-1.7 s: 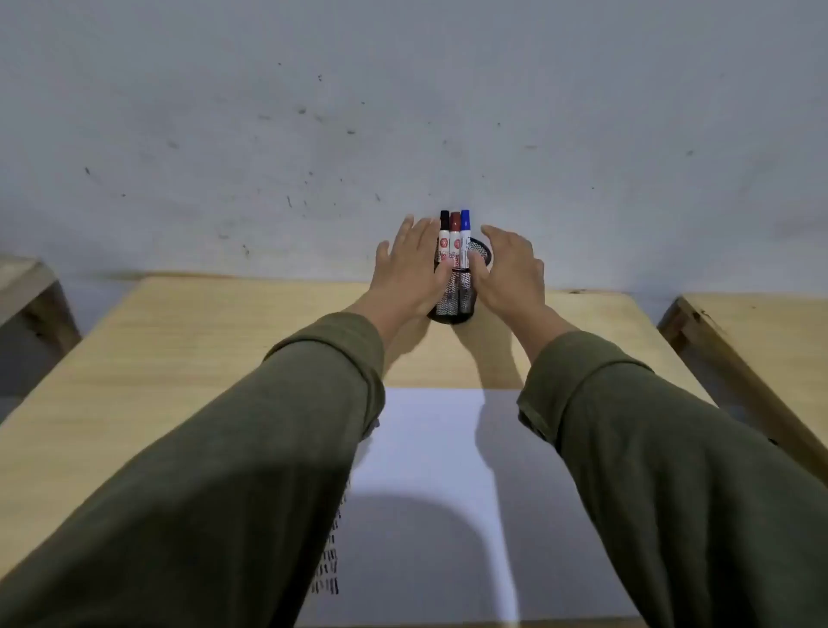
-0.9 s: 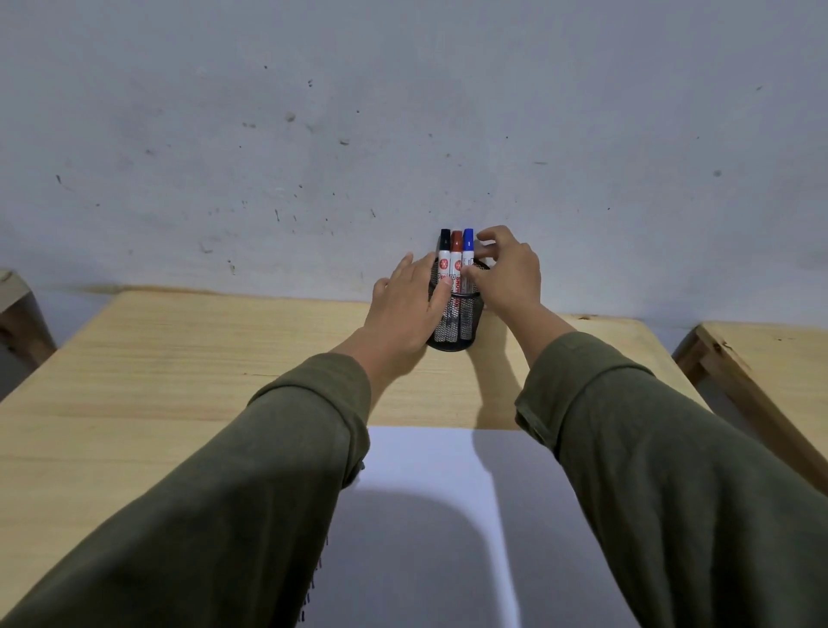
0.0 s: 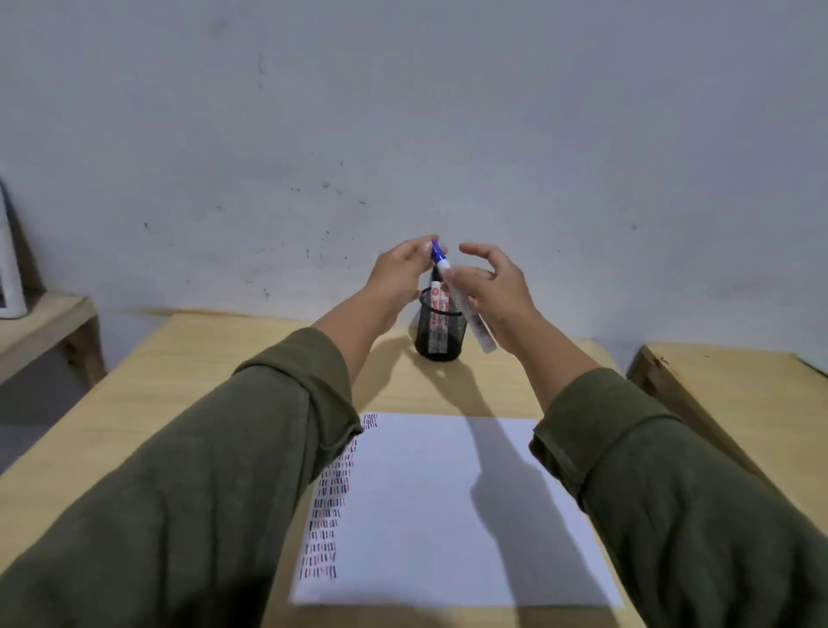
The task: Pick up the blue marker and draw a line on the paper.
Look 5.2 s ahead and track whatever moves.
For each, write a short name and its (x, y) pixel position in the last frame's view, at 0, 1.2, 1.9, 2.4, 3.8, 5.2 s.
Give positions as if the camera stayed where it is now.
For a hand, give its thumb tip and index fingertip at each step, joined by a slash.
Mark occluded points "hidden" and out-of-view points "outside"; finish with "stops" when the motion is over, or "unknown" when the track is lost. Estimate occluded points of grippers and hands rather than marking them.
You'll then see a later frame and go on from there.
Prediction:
blue marker: (464, 299) (469, 316) (448, 385) (432, 404) (411, 414) (464, 343)
blue marker cap: (436, 251) (407, 291) (308, 395) (321, 427) (323, 416) (370, 345)
left hand: (428, 245)/(440, 242) (395, 275)/(413, 263) (327, 387)/(328, 391) (331, 425)/(323, 416) (341, 433)/(309, 402) (392, 345)/(380, 340)
right hand: (447, 270)/(458, 248) (456, 290)/(434, 292) (417, 376)/(418, 366) (401, 404)/(394, 399) (386, 415)/(383, 422) (431, 337)/(428, 336)

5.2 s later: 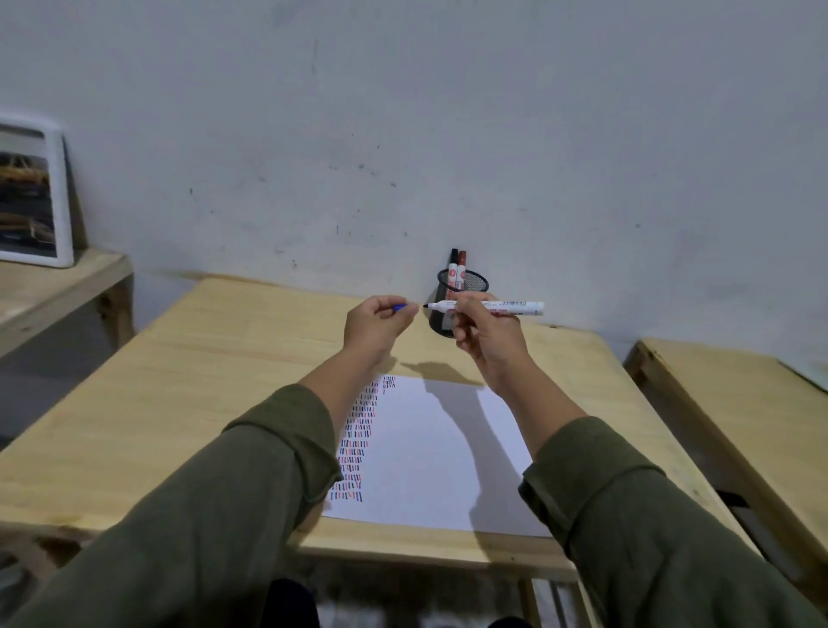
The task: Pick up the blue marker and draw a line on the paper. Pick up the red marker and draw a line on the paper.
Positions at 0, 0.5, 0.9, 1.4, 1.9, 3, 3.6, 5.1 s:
blue marker: (486, 307) (500, 303) (505, 307) (495, 284) (504, 249) (473, 272) (466, 284) (466, 284)
red marker: (459, 282) (459, 282) (459, 282) (459, 282) (459, 282) (459, 282) (462, 286) (483, 284)
blue marker cap: (399, 308) (437, 305) (448, 307) (479, 255) (504, 213) (480, 249) (471, 258) (471, 258)
left hand: (418, 310)/(408, 305) (434, 301)/(432, 303) (446, 296)/(444, 302) (440, 266)/(445, 258) (463, 260)/(446, 238) (457, 279)/(444, 267) (458, 280)/(443, 266) (429, 247)/(423, 268)
right hand: (456, 302)/(454, 300) (462, 299)/(460, 298) (472, 294)/(464, 302) (534, 255)/(468, 268) (497, 257)/(508, 240) (467, 285)/(473, 244) (458, 272)/(464, 252) (482, 271)/(464, 267)

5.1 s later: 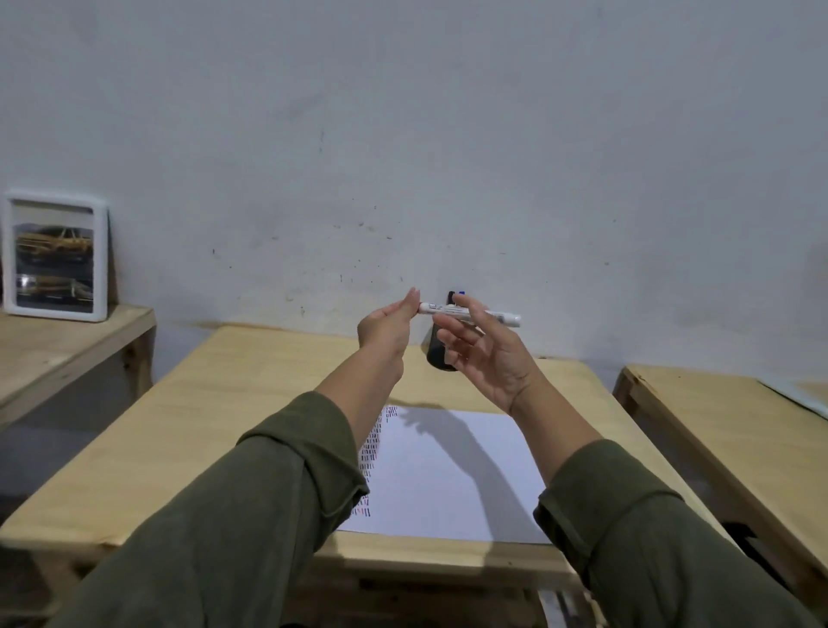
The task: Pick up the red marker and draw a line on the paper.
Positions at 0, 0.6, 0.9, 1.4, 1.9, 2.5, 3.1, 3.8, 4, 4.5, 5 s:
red marker: (466, 313) (469, 320) (466, 324) (456, 380) (448, 400) (437, 396) (434, 399) (430, 401) (434, 399) (451, 375) (478, 335)
red marker cap: hidden (425, 303) (412, 309) hidden hidden (352, 422) (352, 422) (352, 422) (352, 422) (366, 379) (415, 334)
left hand: (420, 286)/(417, 304) (418, 297)/(425, 289) (408, 293)/(414, 303) (351, 398)/(352, 397) (351, 415)/(351, 409) (358, 433)/(326, 399) (359, 432)/(325, 398) (359, 432)/(326, 398) (358, 428)/(335, 398) (364, 371)/(367, 368) (409, 329)/(411, 329)
right hand: (464, 303)/(450, 301) (458, 305)/(445, 306) (455, 314)/(441, 310) (435, 363)/(429, 372) (419, 396)/(420, 394) (412, 402)/(412, 396) (411, 402)/(407, 404) (409, 402)/(406, 407) (416, 399)/(411, 400) (429, 365)/(421, 365) (453, 329)/(442, 328)

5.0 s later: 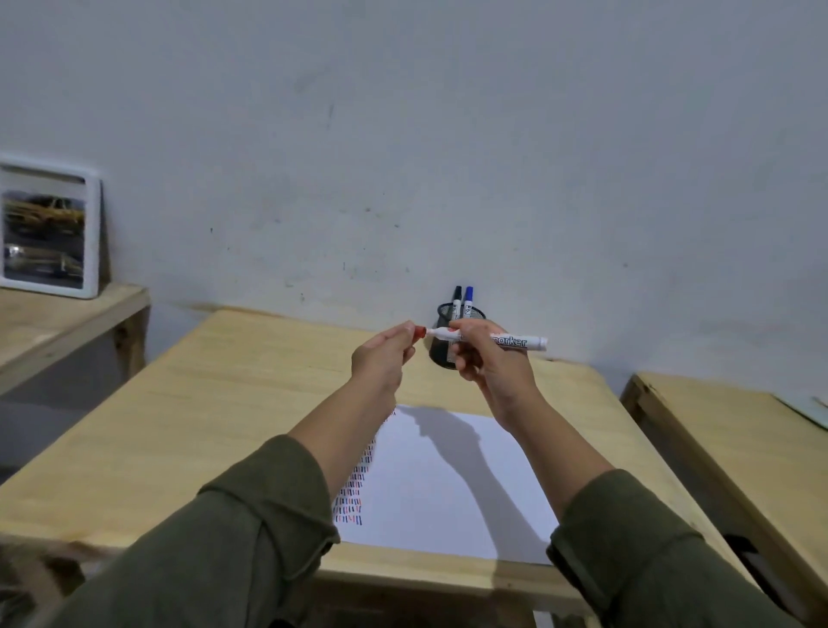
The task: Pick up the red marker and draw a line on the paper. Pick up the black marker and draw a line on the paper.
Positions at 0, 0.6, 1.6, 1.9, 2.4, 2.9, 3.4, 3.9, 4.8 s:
red marker: (488, 339) (498, 325) (483, 303) (484, 278) (469, 304) (457, 322) stops
black marker: (455, 313) (455, 313) (455, 313) (455, 313) (455, 313) (451, 318) (456, 315) (480, 278) (500, 351)
red marker cap: (419, 333) (440, 315) (485, 267) (498, 249) (473, 277) (460, 294) stops
black marker cap: (457, 293) (457, 293) (457, 293) (457, 293) (457, 293) (453, 292) (461, 292) (468, 242) (441, 332)
left hand: (413, 327)/(416, 326) (438, 305)/(439, 308) (448, 289)/(444, 281) (452, 303)/(439, 291) (452, 313)/(443, 300) (452, 313)/(442, 300) (452, 313)/(443, 300) (463, 244)/(464, 237) (436, 321)/(448, 316)
right hand: (460, 329)/(448, 328) (467, 311)/(453, 309) (478, 301)/(493, 266) (480, 283)/(504, 239) (469, 307)/(469, 266) (456, 316)/(455, 284) (453, 305)/(460, 288) (472, 254)/(493, 237) (482, 327)/(465, 328)

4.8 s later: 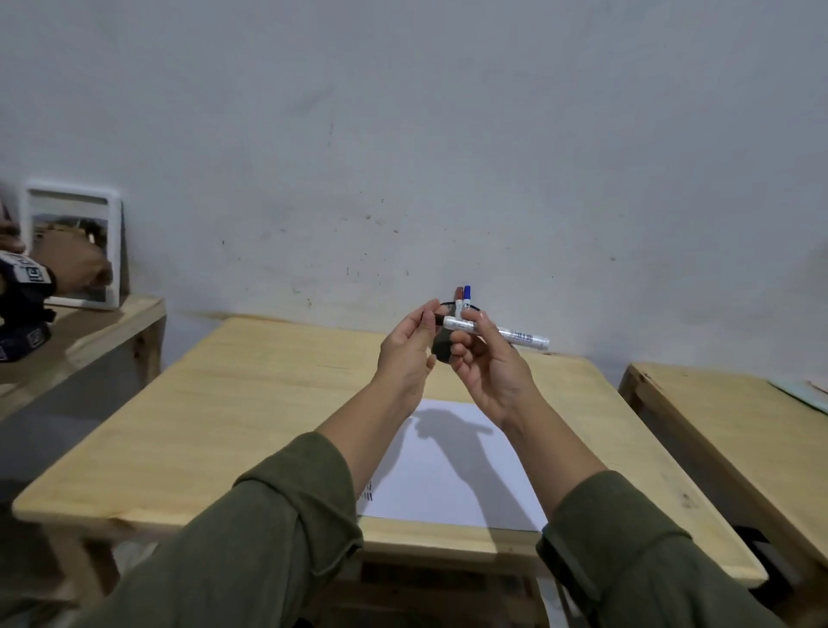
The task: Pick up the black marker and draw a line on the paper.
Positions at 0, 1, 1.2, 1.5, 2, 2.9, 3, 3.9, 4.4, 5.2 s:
black marker: (493, 333) (452, 373) (446, 385) (445, 391) (444, 382) (433, 391) (432, 392) (442, 389) (453, 360) (465, 335)
black marker cap: (439, 320) (369, 377) (358, 387) (342, 400) (342, 405) (342, 405) (342, 405) (342, 405) (380, 352) (417, 325)
left hand: (433, 310)/(445, 305) (367, 368)/(365, 369) (357, 390)/(355, 393) (350, 395)/(344, 393) (369, 427)/(323, 392) (371, 428)/(324, 390) (371, 427)/(324, 390) (348, 402)/(338, 383) (375, 346)/(378, 347) (413, 312)/(415, 327)
right hand: (476, 313)/(460, 314) (432, 353)/(420, 357) (425, 369)/(415, 374) (419, 384)/(418, 379) (426, 381)/(420, 386) (416, 389)/(409, 397) (416, 389)/(408, 398) (425, 386)/(418, 390) (432, 355)/(423, 350) (436, 330)/(427, 323)

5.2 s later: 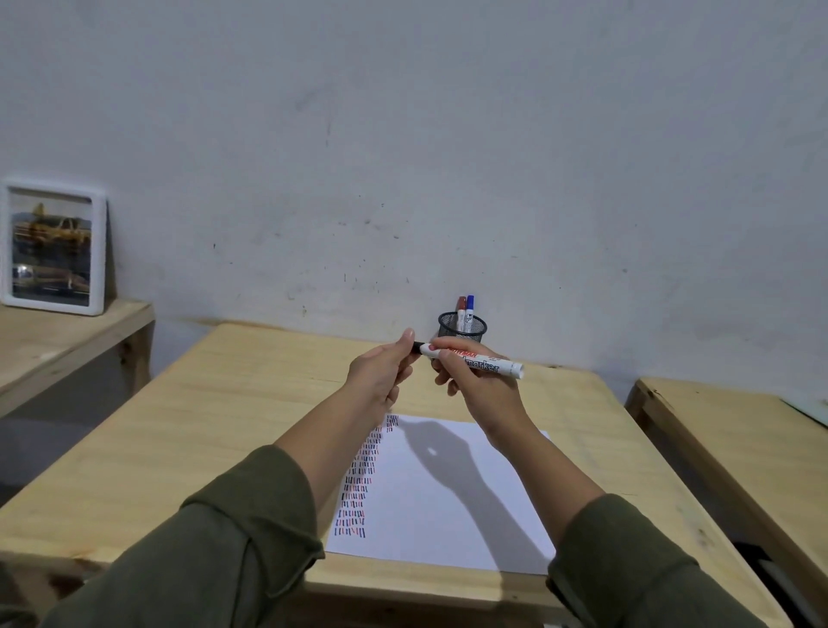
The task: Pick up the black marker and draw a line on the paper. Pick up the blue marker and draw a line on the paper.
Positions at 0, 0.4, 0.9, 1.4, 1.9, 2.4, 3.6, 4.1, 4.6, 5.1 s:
blue marker: (468, 324) (468, 324) (468, 324) (468, 324) hidden hidden (486, 276) (465, 356) (480, 388) (475, 401)
black marker: (470, 360) (483, 355) (472, 347) (487, 289) (463, 297) (449, 322) stops
blue marker cap: (470, 302) (470, 302) (470, 302) (470, 302) hidden hidden (489, 236) (427, 318) (423, 362) (420, 376)
black marker cap: (417, 347) (428, 346) (434, 312) (498, 260) (471, 277) (451, 300) stops
left hand: (413, 330)/(415, 346) (425, 335)/(426, 342) (429, 305)/(438, 306) (451, 305)/(437, 296) (449, 315)/(439, 304) (451, 318)/(443, 307) (448, 268)/(447, 264) (426, 316)/(433, 316) (420, 358)/(428, 356) (415, 361)/(425, 364)
right hand: (438, 352)/(428, 345) (454, 344)/(441, 341) (475, 319)/(447, 324) (486, 289)/(506, 244) (461, 302)/(468, 267) (450, 319)/(445, 291) (487, 247)/(505, 230) (460, 323)/(448, 319) (468, 364)/(446, 366) (451, 377)/(441, 385)

